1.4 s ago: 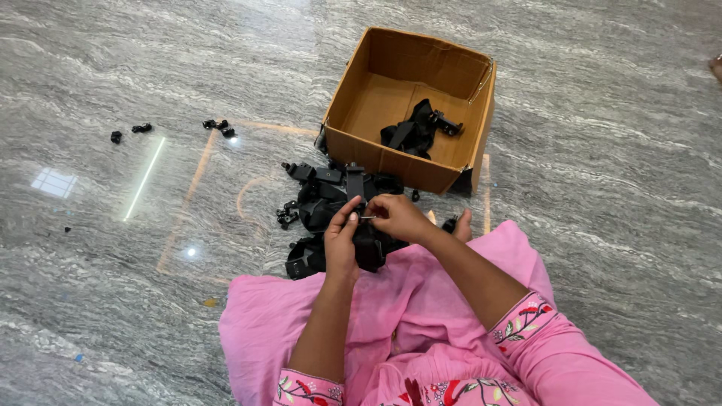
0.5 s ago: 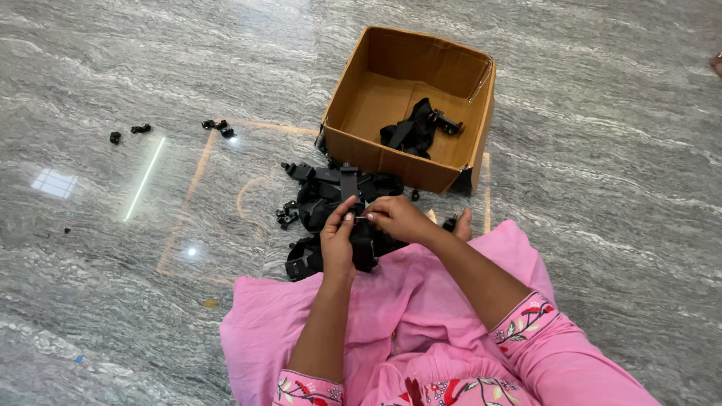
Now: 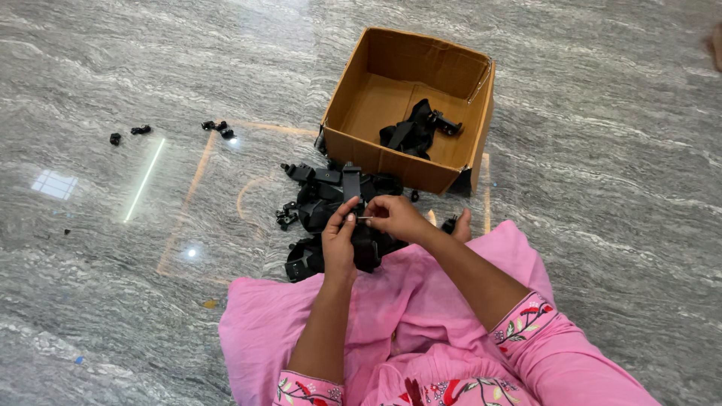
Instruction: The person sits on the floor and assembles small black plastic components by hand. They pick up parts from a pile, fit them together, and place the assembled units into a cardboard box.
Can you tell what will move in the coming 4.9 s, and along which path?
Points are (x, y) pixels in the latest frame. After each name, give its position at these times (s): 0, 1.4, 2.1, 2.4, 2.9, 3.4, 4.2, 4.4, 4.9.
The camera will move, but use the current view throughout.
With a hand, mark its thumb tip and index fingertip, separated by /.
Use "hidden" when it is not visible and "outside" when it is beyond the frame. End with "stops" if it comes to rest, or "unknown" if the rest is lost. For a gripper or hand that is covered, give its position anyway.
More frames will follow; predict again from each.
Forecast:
metal thumb screw: (365, 218) (364, 216) (364, 217) (364, 216) (364, 217) (366, 216) (367, 216) (366, 215) (386, 178)
right hand: (366, 221)/(368, 217) (367, 214)/(368, 217) (367, 218)/(369, 216) (368, 211)/(368, 216) (367, 216)/(369, 213) (368, 219)/(369, 214) (370, 221)/(372, 214) (369, 221)/(372, 217) (394, 184)/(388, 184)

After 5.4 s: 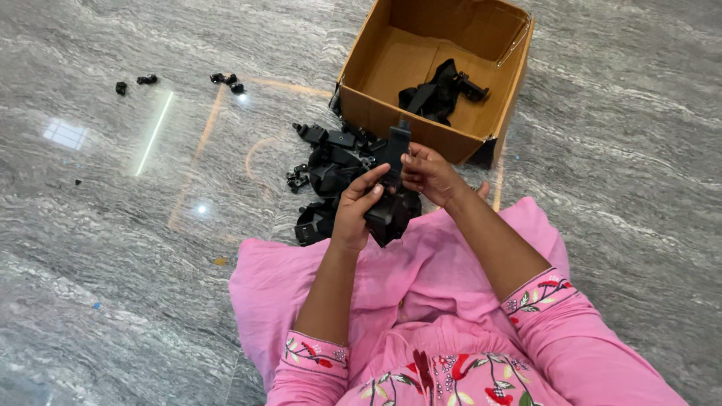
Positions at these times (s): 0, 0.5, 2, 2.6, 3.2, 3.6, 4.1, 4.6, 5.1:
black strap mount with phone clamp: (390, 192) (396, 190) (392, 199) (389, 197) (385, 196) (377, 198) (372, 198) stops
metal thumb screw: hidden hidden hidden hidden hidden (400, 169) (400, 162) (383, 184) (379, 189)
left hand: (382, 190)/(382, 165) (389, 197)/(383, 162) (383, 180)/(395, 181) (380, 182)/(389, 181) (375, 177)/(384, 167) (357, 171)/(372, 174) (352, 171)/(368, 159) (349, 169)/(371, 158) (345, 169)/(367, 159)
right hand: (405, 156)/(398, 153) (406, 153)/(402, 152) (385, 173)/(388, 157) (394, 161)/(388, 159) (402, 153)/(400, 151) (401, 179)/(393, 159) (400, 168)/(392, 155) (392, 187)/(391, 178) (386, 193)/(387, 186)

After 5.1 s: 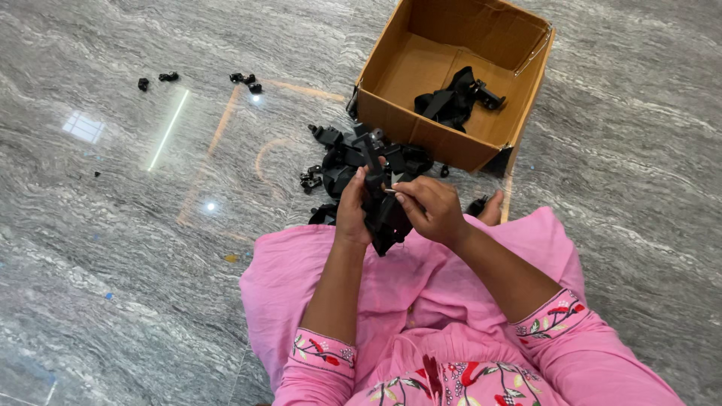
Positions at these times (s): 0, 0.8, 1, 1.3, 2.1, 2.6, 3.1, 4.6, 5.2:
black strap mount with phone clamp: (379, 201) (375, 201) (374, 201) (373, 201) (390, 203) (381, 215) (376, 216) (384, 216) (379, 209)
left hand: (358, 170)/(380, 161) (357, 173)/(374, 160) (356, 169)/(375, 161) (361, 174)/(370, 167) (384, 188)/(384, 167) (369, 187)/(370, 185) (370, 197)/(374, 194) (377, 195)/(383, 185) (365, 193)/(370, 177)
right hand: (398, 194)/(399, 187) (395, 196)/(395, 190) (392, 196)/(393, 189) (392, 198)/(391, 190) (397, 185)/(394, 193) (385, 204)/(391, 203) (383, 209)/(389, 212) (393, 211)/(396, 211) (391, 209)/(392, 201)

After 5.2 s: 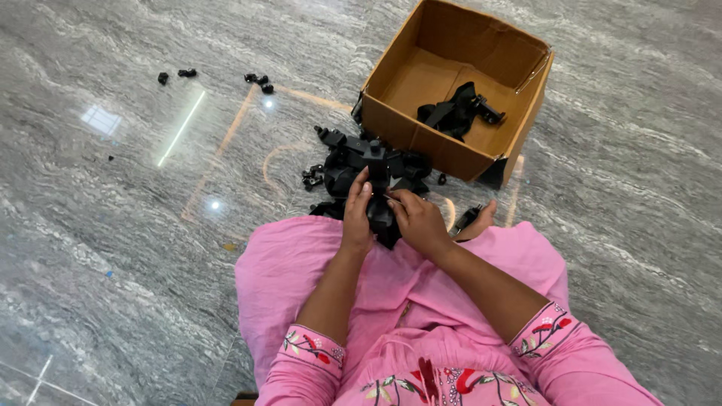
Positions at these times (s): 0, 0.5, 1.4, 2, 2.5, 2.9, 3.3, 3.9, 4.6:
black strap mount with phone clamp: (379, 203) (377, 210) (380, 214) (376, 215) (370, 217) (371, 216) (371, 215) (379, 206) (387, 204)
metal thumb screw: (388, 197) (391, 196) (398, 208) (395, 208) (390, 204) (387, 201) (387, 203) (392, 196) (397, 199)
left hand: (366, 186)/(373, 172) (354, 179)/(376, 176) (364, 184)/(390, 187) (360, 184)/(383, 187) (355, 195)/(362, 190) (357, 193)/(374, 178) (358, 183)/(378, 174) (375, 189)/(381, 180) (384, 180)/(390, 174)
right hand: (390, 203)/(392, 195) (399, 201)/(399, 198) (401, 208)/(402, 207) (399, 209)/(399, 208) (395, 207)/(395, 200) (399, 206)/(396, 200) (400, 208)/(396, 201) (402, 202)/(398, 194) (409, 213)/(400, 199)

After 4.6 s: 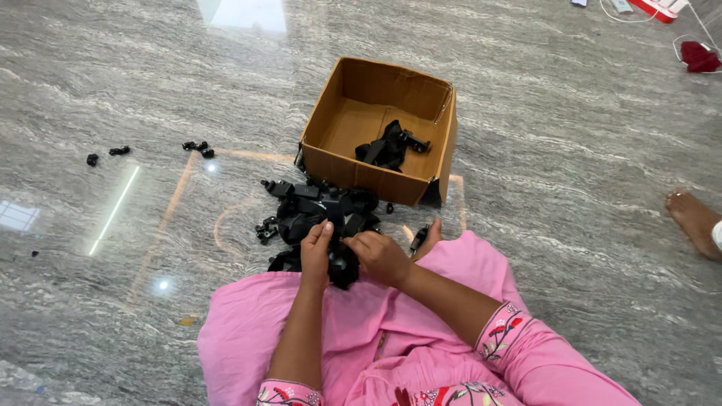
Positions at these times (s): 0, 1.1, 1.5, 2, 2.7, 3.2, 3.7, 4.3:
metal thumb screw: (344, 240) hidden hidden hidden (343, 239) (348, 223) (352, 231) (338, 231)
left hand: (330, 225)/(335, 219) (332, 228)/(330, 215) (337, 229)/(337, 221) (341, 233)/(340, 224) (324, 223)/(331, 224) (320, 223)/(328, 219) stops
right hand: (358, 251)/(347, 240) (350, 245)/(348, 238) (349, 247)/(351, 243) (351, 249)/(352, 245) (347, 242)/(343, 235) (355, 228)/(346, 219) (352, 226)/(353, 223) (346, 239)/(340, 226)

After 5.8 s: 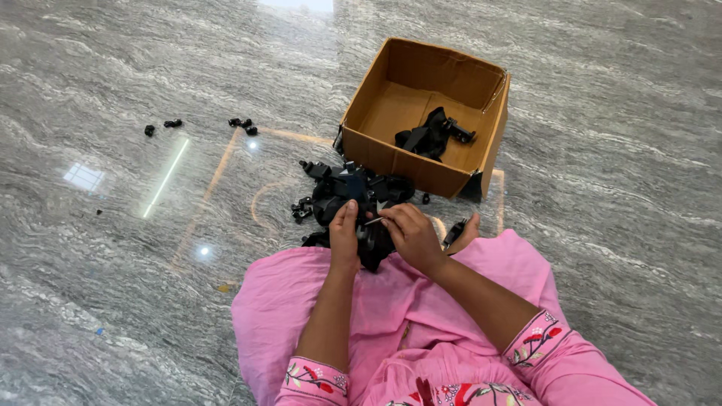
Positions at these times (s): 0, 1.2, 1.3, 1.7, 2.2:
left hand: (351, 203)/(363, 205) (346, 214)/(358, 200) stops
right hand: (384, 222)/(383, 213) (382, 231)/(386, 223) stops

